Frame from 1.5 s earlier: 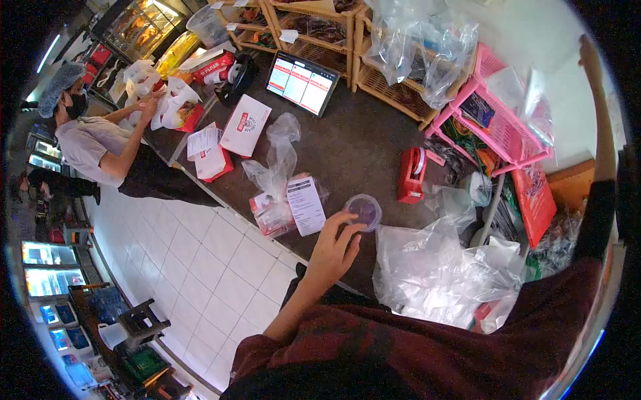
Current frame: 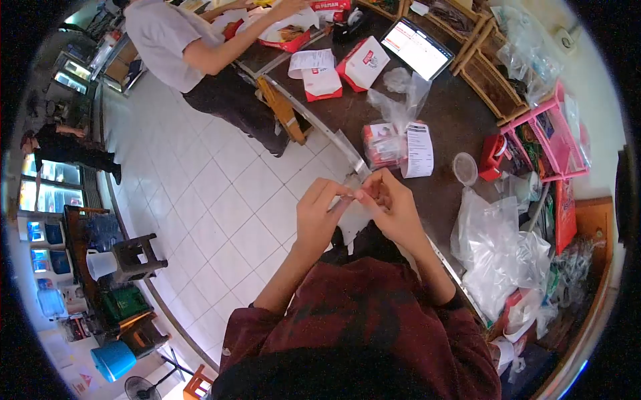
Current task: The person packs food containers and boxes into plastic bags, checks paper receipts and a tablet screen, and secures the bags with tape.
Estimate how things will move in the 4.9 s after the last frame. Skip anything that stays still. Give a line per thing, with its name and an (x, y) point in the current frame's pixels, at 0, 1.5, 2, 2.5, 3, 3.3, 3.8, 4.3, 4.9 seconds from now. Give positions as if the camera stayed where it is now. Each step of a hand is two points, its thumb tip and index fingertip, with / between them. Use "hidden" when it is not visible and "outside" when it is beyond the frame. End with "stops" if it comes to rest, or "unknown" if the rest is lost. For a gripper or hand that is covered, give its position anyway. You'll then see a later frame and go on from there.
clear lidded plastic cup: (465, 168) (465, 168) (465, 168) (465, 168) (465, 168) (465, 168) (465, 168) (463, 166) (441, 194)
small clear plastic carrier bag: (352, 212) (340, 188) (401, 144) (434, 158) (456, 159) (459, 159) (465, 176) (437, 202) (443, 188)
left hand: (348, 197)/(344, 194) (341, 207)/(326, 194) (395, 182)/(382, 175) (426, 157)/(423, 147) (426, 169)/(425, 160) (425, 150)/(431, 134) (439, 164)/(440, 147) (428, 196)/(430, 186) (426, 180)/(432, 185)
right hand: (358, 194)/(369, 190) (348, 195)/(349, 182) (421, 160)/(430, 153) (430, 157)/(438, 170) (484, 153)/(488, 169) (482, 158)/(489, 159) (491, 171)/(497, 172) (462, 177)/(467, 153) (437, 205)/(449, 177)

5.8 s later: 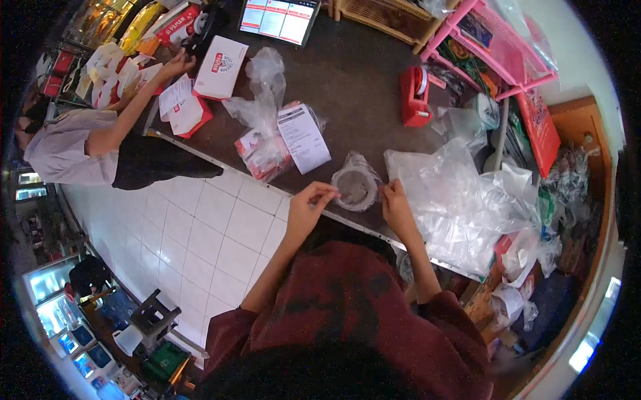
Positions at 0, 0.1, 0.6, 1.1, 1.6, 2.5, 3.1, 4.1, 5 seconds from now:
clear lidded plastic cup: (354, 187) (354, 187) (354, 187) (366, 194) (362, 200) (363, 202) (364, 202) (368, 207) (322, 199)
small clear plastic carrier bag: (355, 182) (355, 183) (355, 184) (373, 196) (365, 202) (365, 204) (366, 205) (368, 207) (320, 200)
left hand: (333, 193)/(333, 190) (334, 194)/(335, 190) (335, 202)/(338, 199) (371, 223)/(373, 194) (373, 214)/(378, 202) (354, 194)/(364, 197) (368, 220)/(371, 213) (357, 209)/(359, 203) (322, 224)/(312, 202)
right hand: (381, 196)/(383, 190) (380, 197)/(382, 189) (389, 190)/(390, 186) (405, 219)/(407, 191) (385, 215)/(389, 199) (381, 221)/(382, 214) (371, 210)/(374, 193) (386, 193)/(387, 191) (341, 217)/(336, 206)

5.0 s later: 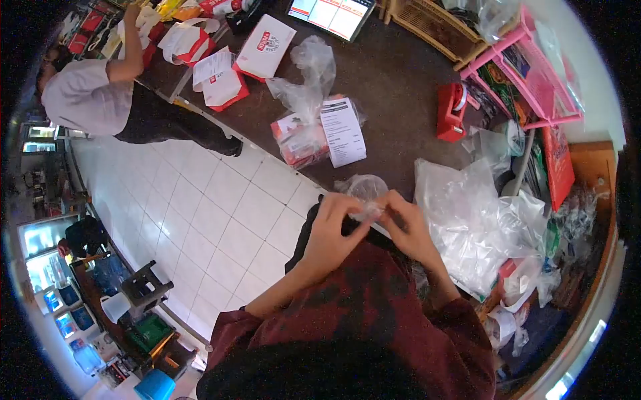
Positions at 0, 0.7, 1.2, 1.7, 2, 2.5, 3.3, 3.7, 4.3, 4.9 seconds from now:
clear lidded plastic cup: (367, 194) (261, 213) (233, 233) (238, 231) (265, 171) (388, 165) (410, 156) (392, 169) (392, 166) (389, 173)
small clear plastic carrier bag: (364, 195) (259, 215) (232, 235) (236, 232) (262, 173) (387, 168) (409, 156) (390, 168) (393, 169) (389, 175)
bagged food box with receipt: (314, 133) (314, 133) (307, 129) (313, 132) (336, 151) (378, 216) (404, 200) (400, 203) (394, 207) (396, 207)
left hand: (362, 219)/(357, 196) (263, 225)/(272, 231) (222, 248)/(223, 249) (223, 232)/(220, 231) (263, 179)/(257, 177) (385, 200)/(376, 169) (408, 156)/(405, 168) (376, 140)/(380, 159) (402, 191)/(394, 174) (371, 181)/(372, 177)
right hand: (381, 216)/(378, 203) (315, 76)/(310, 62) (290, 68)/(278, 72) (275, 106)/(284, 103) (328, 179)/(338, 164) (408, 188)/(410, 164) (518, 134)/(519, 136) (533, 135)/(534, 134) (417, 192)/(418, 190) (389, 192)/(387, 190)

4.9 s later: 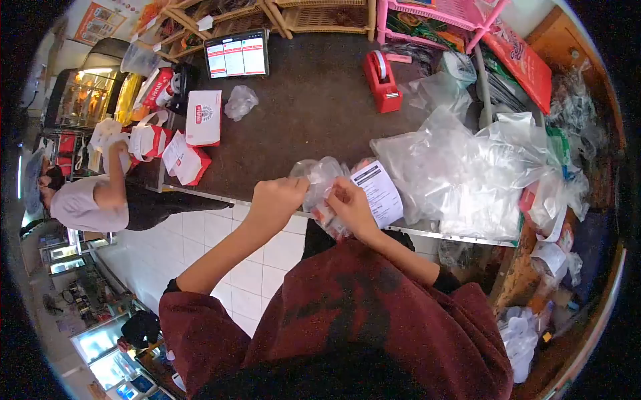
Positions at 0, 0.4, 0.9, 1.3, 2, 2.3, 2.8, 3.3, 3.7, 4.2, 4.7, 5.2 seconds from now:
clear lidded plastic cup: (314, 178) (310, 180) (304, 183) (305, 182) (322, 190) (329, 197) (331, 196) (325, 194) (320, 194) (302, 189) (294, 189) (310, 213)
small clear plastic carrier bag: (316, 179) (311, 182) (306, 185) (306, 185) (320, 192) (327, 199) (329, 199) (324, 197) (320, 197) (303, 192) (297, 192) (311, 214)
bagged food box with receipt: (356, 200) (353, 207) (344, 207) (343, 207) (370, 213) (380, 216) (382, 218) (380, 215) (370, 214) (344, 215) (332, 216) (364, 230)
left hand: (298, 193)/(296, 190) (322, 194)/(323, 187) (319, 211)/(314, 204) (313, 210)/(309, 203) (313, 218)/(309, 211) (317, 225)/(312, 218) (323, 221)/(323, 210) (318, 225)/(316, 220) (324, 225)/(320, 218) (308, 222)/(307, 214) (311, 219)/(307, 214) (328, 233)/(338, 228)
right hand: (326, 193)/(326, 192) (327, 191)/(325, 180) (328, 202)/(325, 200) (330, 203)/(325, 199) (334, 205)/(327, 201) (335, 214)/(328, 209) (337, 213)/(329, 210) (335, 217)/(325, 210) (332, 216)/(325, 214) (320, 217)/(320, 217) (324, 230)/(325, 233) (327, 243)/(323, 216)

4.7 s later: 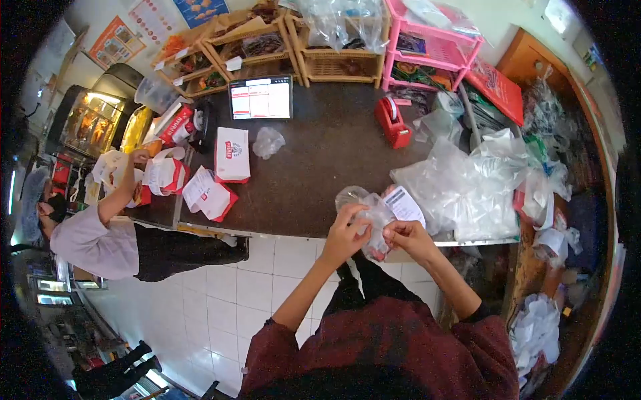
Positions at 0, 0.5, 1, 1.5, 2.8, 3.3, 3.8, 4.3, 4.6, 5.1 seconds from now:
clear lidded plastic cup: (354, 203) (374, 218) (545, 258) (554, 283) hidden hidden hidden hidden hidden hidden
small clear plastic carrier bag: (357, 205) (375, 219) (547, 259) (556, 284) hidden hidden hidden hidden hidden hidden
bagged food box with receipt: (389, 221) (415, 228) (555, 240) (559, 276) hidden hidden hidden hidden hidden hidden
small crumpled plastic bag: (267, 142) (267, 142) (267, 142) (267, 142) (267, 142) (231, 115) (229, 122) (228, 129) stops
red and white food box: (214, 200) (214, 200) (214, 200) (214, 200) (219, 193) (213, 195) (251, 202) (325, 184) (323, 183) (318, 180)
red and white food box: (232, 154) (232, 154) (232, 154) (232, 154) (232, 154) (232, 154) (245, 155) (317, 147) stops
long paper receipt: (198, 187) (198, 187) hidden hidden (198, 184) (202, 186) (236, 206) (318, 197) (319, 199) (314, 205)
left hand: (368, 228)/(367, 222) (389, 233)/(399, 225) (490, 216)/(495, 199) (495, 252)/(498, 242) (225, 187)/(215, 182) (200, 184)/(184, 175) (236, 195)/(215, 195) (301, 184)/(285, 190) (298, 198)/(288, 201) (290, 214)/(288, 214)
right hand: (385, 232)/(383, 237) (386, 244)/(382, 222) (556, 270)/(559, 258) (572, 280)/(570, 283) (370, 189)/(362, 170) (236, 111)/(237, 108) (231, 157)/(247, 127) (276, 127)/(278, 115) (290, 88)/(290, 80) (319, 194)/(311, 165)

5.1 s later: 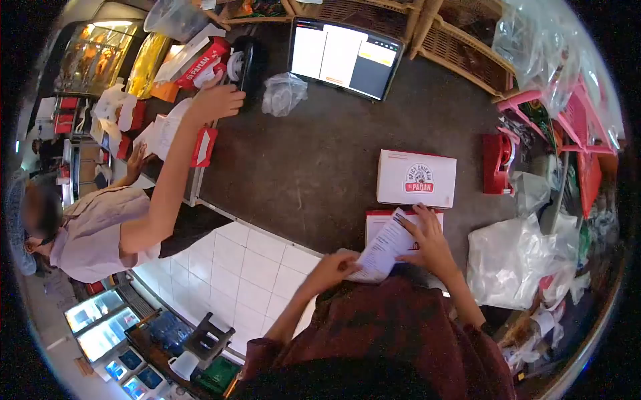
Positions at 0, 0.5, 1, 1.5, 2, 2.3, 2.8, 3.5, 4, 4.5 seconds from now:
red and white food box: (406, 235) (414, 242) stops
red and white food box: (417, 179) (417, 179) (417, 179) (423, 191) stops
long paper receipt: (385, 247) (342, 194) (348, 197) stops
left hand: (359, 267)/(355, 258) (336, 210)/(312, 191) (331, 228)/(325, 213) (399, 245)/(401, 223) (420, 254)/(418, 223) (420, 254)/(418, 222) (420, 258)/(419, 223) (361, 233)/(362, 213) (364, 250)/(364, 234) (400, 261)/(404, 249)
right hand: (402, 255)/(406, 217) (419, 215)/(426, 202) (370, 140)/(376, 123) (412, 200)/(419, 169) (393, 72)/(384, 61) (403, 72)/(388, 62) (396, 90)/(386, 81) (406, 262)/(415, 229) (500, 259)/(516, 252) (538, 274)/(541, 268)

